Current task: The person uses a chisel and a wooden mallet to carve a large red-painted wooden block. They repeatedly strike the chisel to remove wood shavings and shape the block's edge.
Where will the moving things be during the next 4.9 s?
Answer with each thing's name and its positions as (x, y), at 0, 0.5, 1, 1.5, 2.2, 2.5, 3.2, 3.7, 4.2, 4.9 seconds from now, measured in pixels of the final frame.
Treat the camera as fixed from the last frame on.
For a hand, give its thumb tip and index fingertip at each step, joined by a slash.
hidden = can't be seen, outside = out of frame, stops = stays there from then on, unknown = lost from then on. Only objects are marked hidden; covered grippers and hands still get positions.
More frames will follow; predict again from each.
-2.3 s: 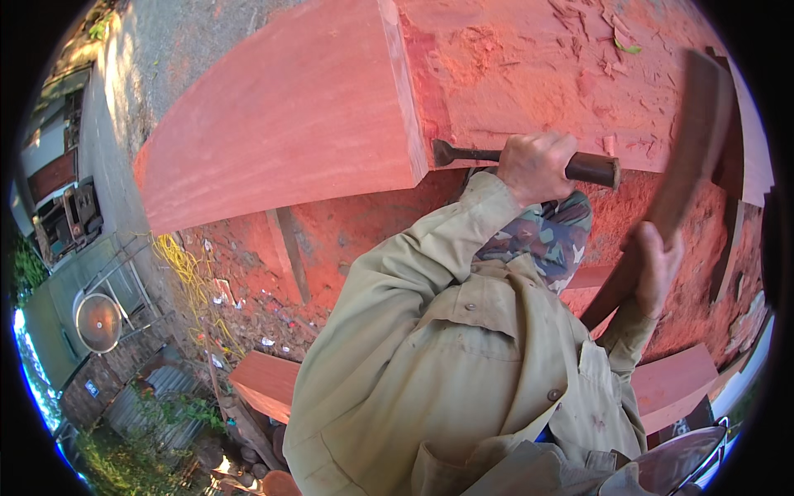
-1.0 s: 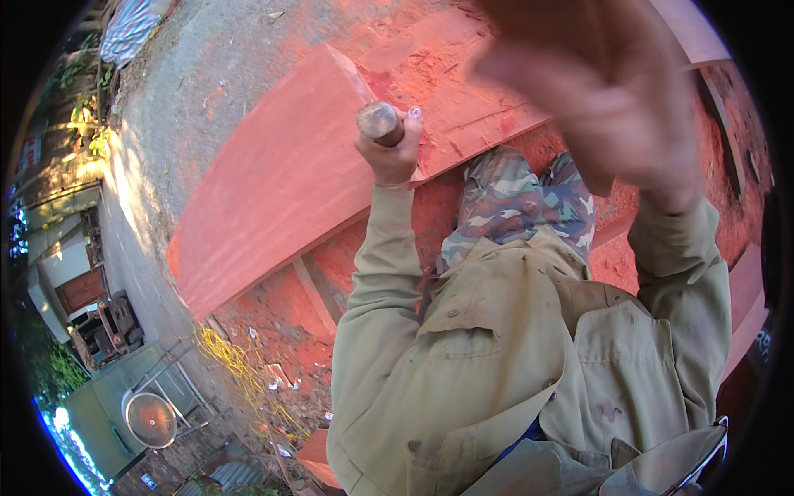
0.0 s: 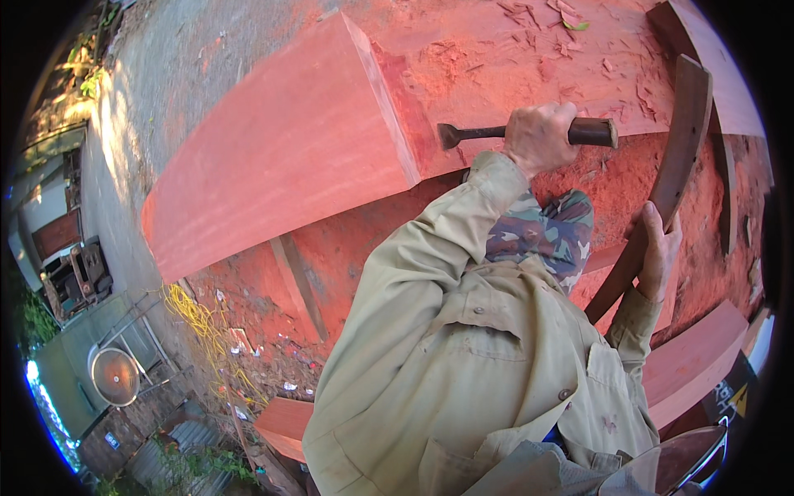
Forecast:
wood-handled chisel: (527, 133) (525, 126) (523, 124) (515, 126) (518, 135) (528, 145) (519, 151) (509, 151) (523, 157) (496, 132)
long wooden mallet bar: (664, 198) (690, 202) (681, 187) (615, 146) (641, 168) (643, 174) (615, 159) (625, 172) (632, 180) (598, 160)
left hand: (576, 133)/(565, 123) (571, 120)/(558, 112) (567, 116)/(555, 109) (558, 120)/(546, 114) (561, 136)/(551, 128) (571, 146)/(560, 137) (557, 150)/(547, 142) (547, 152)/(541, 145) (557, 153)/(550, 145) (535, 122)/(523, 115)
right hand: (649, 202)/(647, 206) (682, 178)/(674, 179) (663, 149)/(657, 152) (616, 154)/(619, 143) (625, 179)/(624, 180) (631, 185)/(631, 187) (610, 185)/(613, 179) (607, 185)/(609, 180) (616, 193)/(616, 193) (586, 182)/(589, 177)

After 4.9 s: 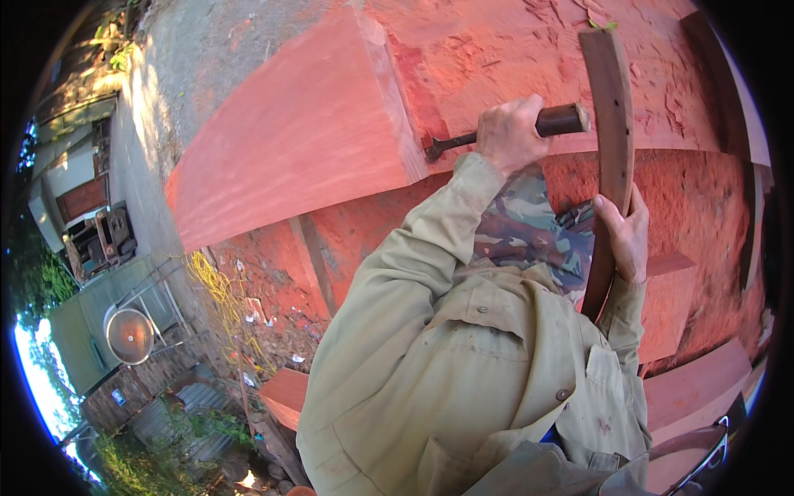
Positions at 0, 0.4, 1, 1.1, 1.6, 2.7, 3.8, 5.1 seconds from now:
wood-handled chisel: (509, 133) (530, 131) (517, 112) (517, 109) (517, 103) (512, 112) (381, 204) (411, 193)
long wooden mallet bar: (615, 174) (635, 187) (695, 167) (692, 157) (665, 140) (634, 135) (601, 177) (609, 198)
left hand: (551, 126)/(539, 118) (582, 142)/(574, 133) (564, 113)/(550, 105) (562, 108)/(548, 100) (561, 99)/(547, 94) (558, 105)/(544, 98) (416, 181)/(392, 177) (443, 177)/(427, 178)
right hand: (599, 195)/(605, 190) (615, 203)/(617, 204) (676, 168)/(674, 167) (665, 158)/(665, 158) (623, 140)/(627, 137) (616, 150)/(617, 142) (582, 207)/(591, 194) (587, 228)/(597, 212)

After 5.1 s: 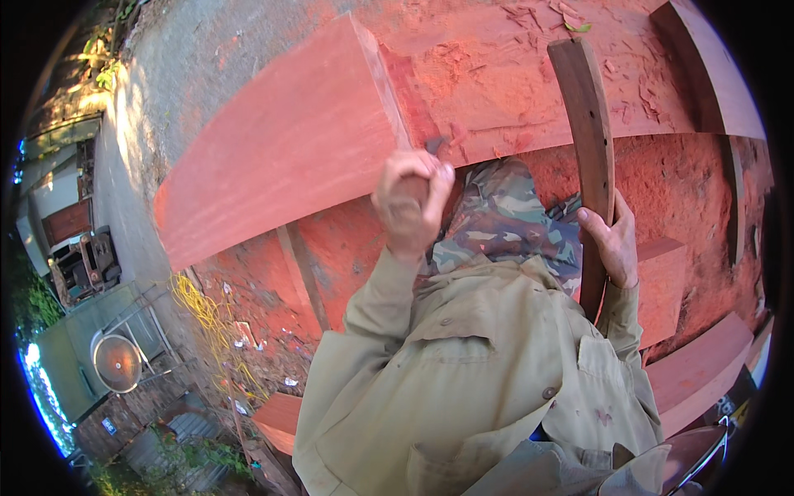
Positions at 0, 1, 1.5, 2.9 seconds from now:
wood-handled chisel: (414, 184) (633, 217) (600, 223) (613, 203)
long wooden mallet bar: (597, 180) (679, 180) (644, 187) (608, 182)
left hand: (444, 169)/(430, 167) (605, 279)/(628, 272) (469, 101)/(423, 89) (468, 161)/(464, 155)
right hand: (580, 209)/(586, 196) (700, 215)/(652, 186) (653, 230)/(614, 205) (604, 207)/(587, 202)

